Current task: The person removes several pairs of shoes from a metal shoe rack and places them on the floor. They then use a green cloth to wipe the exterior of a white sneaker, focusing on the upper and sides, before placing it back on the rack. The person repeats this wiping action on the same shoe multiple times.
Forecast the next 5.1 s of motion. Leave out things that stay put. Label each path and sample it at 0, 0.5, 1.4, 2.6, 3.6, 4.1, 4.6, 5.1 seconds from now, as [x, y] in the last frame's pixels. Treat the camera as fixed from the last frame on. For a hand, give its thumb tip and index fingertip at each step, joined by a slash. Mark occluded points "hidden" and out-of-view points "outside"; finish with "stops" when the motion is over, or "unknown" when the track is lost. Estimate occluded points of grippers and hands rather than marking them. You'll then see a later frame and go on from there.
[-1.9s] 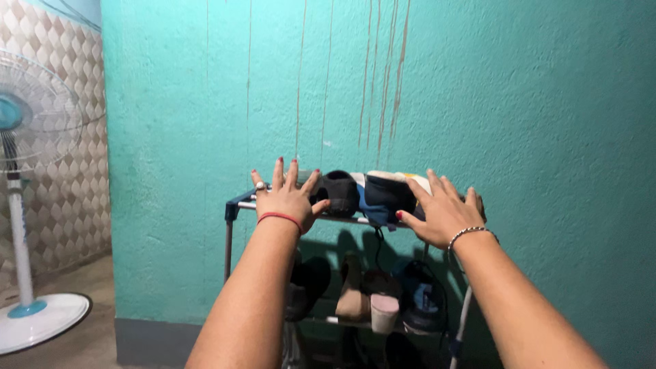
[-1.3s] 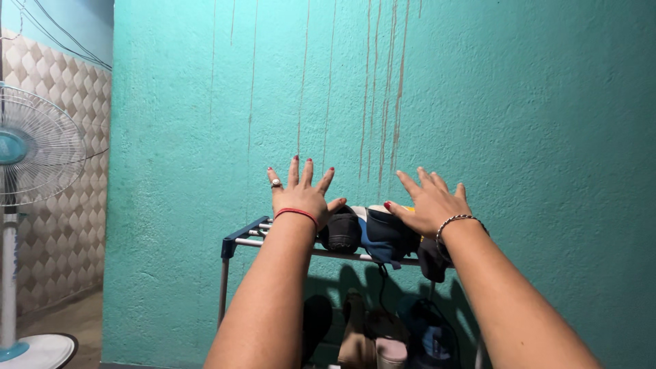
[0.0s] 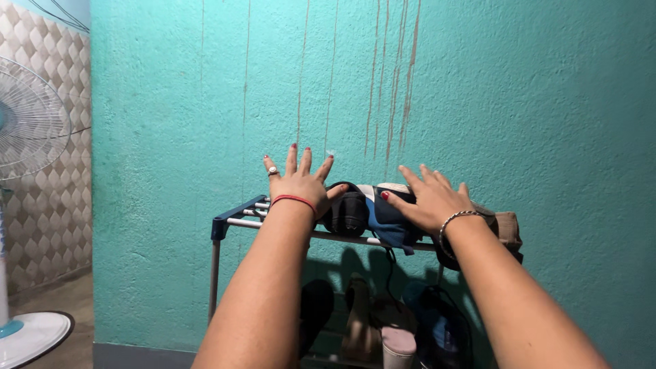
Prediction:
left hand: [346, 189]/[330, 155] [311, 198]/[296, 164] [311, 349]/[300, 310] outside outside outside [272, 336]/[262, 292] [305, 216]/[319, 178]
right hand: [386, 199]/[403, 167] [360, 208]/[374, 168] [403, 362]/[418, 316] outside outside outside [392, 329]/[399, 278] [400, 269]/[407, 180]

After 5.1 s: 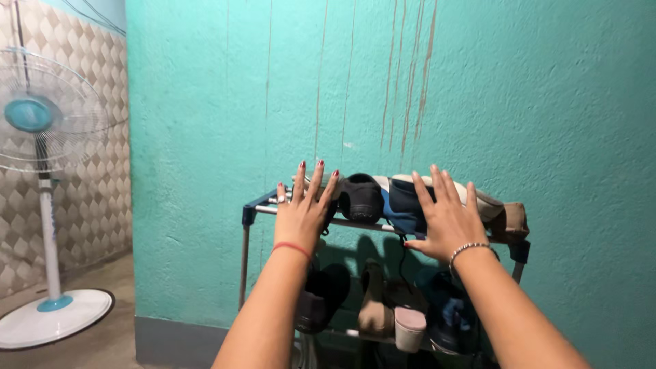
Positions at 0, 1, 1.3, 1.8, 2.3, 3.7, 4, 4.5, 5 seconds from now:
black sneaker with blue stripes: [320, 197] [312, 173] [255, 178] [225, 194] [154, 272] outside outside stops
bright blue sneaker: [404, 203] [407, 199] [416, 183] [390, 148] [235, 216] outside outside outside outside
left hand: [324, 202]/[337, 170] [306, 220]/[300, 169] [296, 223]/[254, 169] [258, 238]/[217, 189] [186, 330]/[165, 270] outside outside outside outside
right hand: [407, 248]/[414, 171] [417, 227]/[424, 184] [417, 218]/[444, 179] [395, 195]/[426, 165] [260, 258]/[276, 225] outside outside outside outside

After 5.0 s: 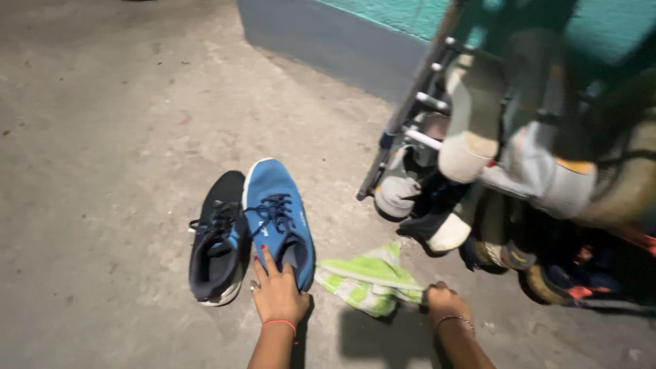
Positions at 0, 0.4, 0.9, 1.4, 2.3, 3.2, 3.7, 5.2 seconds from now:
bright blue sneaker: [278, 220] [294, 228] [286, 238] stops
green and white cloth: [369, 280] [456, 318] [503, 348] stops
left hand: [303, 296]/[286, 270] [294, 288]/[292, 273] [345, 242]/[342, 216] [481, 66]/outside unknown
right hand: [434, 304]/[432, 297] [546, 360]/[542, 351] [551, 346]/[568, 334] outside unknown

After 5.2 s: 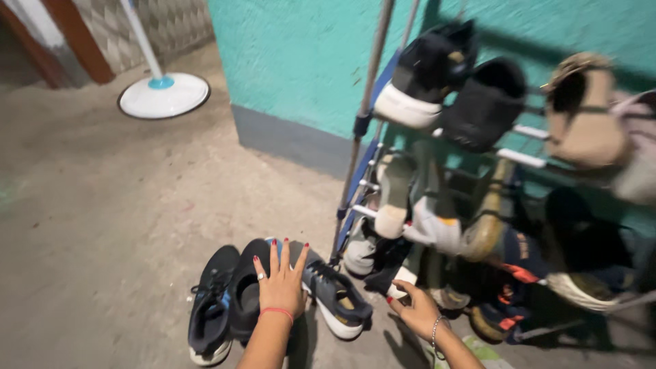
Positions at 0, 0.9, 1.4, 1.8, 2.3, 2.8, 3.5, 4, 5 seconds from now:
beige ballet flat: hidden hidden outside outside [281, 281] [291, 269] stops
black slip-on shoe: [484, 103] [484, 103] [484, 103] [484, 103] [484, 103] [484, 103] [498, 99] [420, 211] [365, 281]
left hand: [306, 289]/[305, 243] [492, 100]/[588, 20] [428, 96]/[499, 25] [324, 151]/[338, 71] [256, 292]/[242, 262] [283, 293]/[271, 251] [464, 116]/[496, 54] [386, 249]/[412, 247] [354, 225]/[371, 192]
right hand: [393, 305]/[395, 286] outside outside [547, 146]/[650, 91] [319, 332]/[323, 303] [323, 323]/[314, 278] [453, 151]/[491, 92] [405, 309]/[400, 296] [402, 289]/[392, 236]

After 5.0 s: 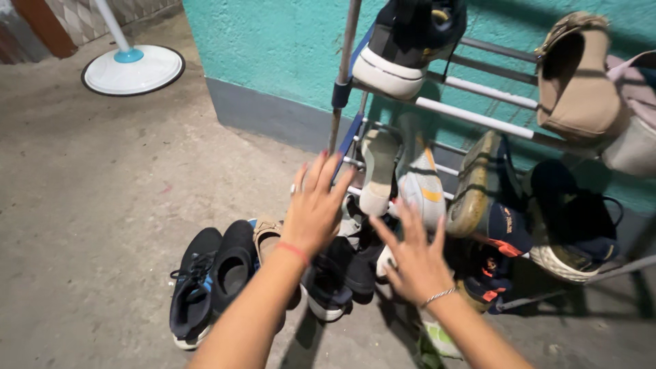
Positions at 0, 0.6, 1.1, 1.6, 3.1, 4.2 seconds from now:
black slip-on shoe: [354, 264] [354, 264] [354, 264] [354, 264] [329, 272] [431, 356]
dark grey sneaker with white sole: [410, 43] [429, 21] [359, 150] [171, 203] [193, 258] [193, 258]
white sneaker with orange sole accents: [420, 179] [420, 179] [420, 179] [420, 179] [427, 176] outside
left hand: [333, 202]/[351, 167] [420, 51]/[434, 12] [288, 230]/[286, 192] [194, 292]/[162, 258] [335, 324]/[340, 291] outside
right hand: [383, 267]/[372, 213] [431, 173]/[457, 92] [428, 182]/[464, 92] [425, 165]/[474, 93] [422, 232]/[432, 184] outside

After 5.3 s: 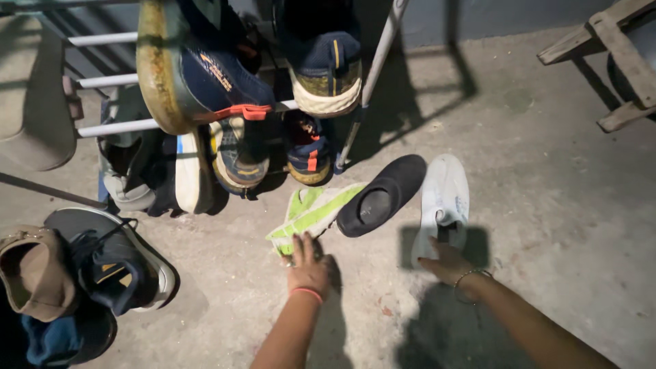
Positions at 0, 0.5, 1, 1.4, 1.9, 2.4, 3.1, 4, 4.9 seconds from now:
green and white cloth: [311, 215] [303, 228] [233, 244] [181, 254] stops
white sneaker with orange sole accents: [443, 208] [447, 201] [458, 177] stops
navy sneaker with orange trim: [203, 67] [203, 67] [203, 67] [203, 67] [190, 38] [299, 200] [398, 165] [297, 125] [297, 125]
navy sneaker with yellow trim: [320, 56] [320, 56] [320, 56] [306, 14] [339, 119] [409, 207] [448, 191] [255, 122] [255, 122]
platform sandal with cream sole: [33, 92] [33, 92] [33, 92] [33, 92] [33, 92] [33, 92] [33, 92] [33, 92] [257, 187]
left hand: [322, 269]/[325, 254] [265, 265]/[269, 253] [159, 241]/[164, 239] [190, 147]/[192, 102] [232, 121]/[231, 117] [264, 297]/[275, 290] [379, 226]/[394, 201] [81, 102]/outside [240, 250]/[212, 218]
right hand: [420, 259]/[433, 237] [404, 264]/[415, 230] [323, 172]/[308, 115] [307, 93]/[302, 27] [362, 231]/[374, 195] [431, 280]/[431, 249] [424, 249]/[448, 236] [243, 117]/[219, 43] [336, 217]/[345, 168]

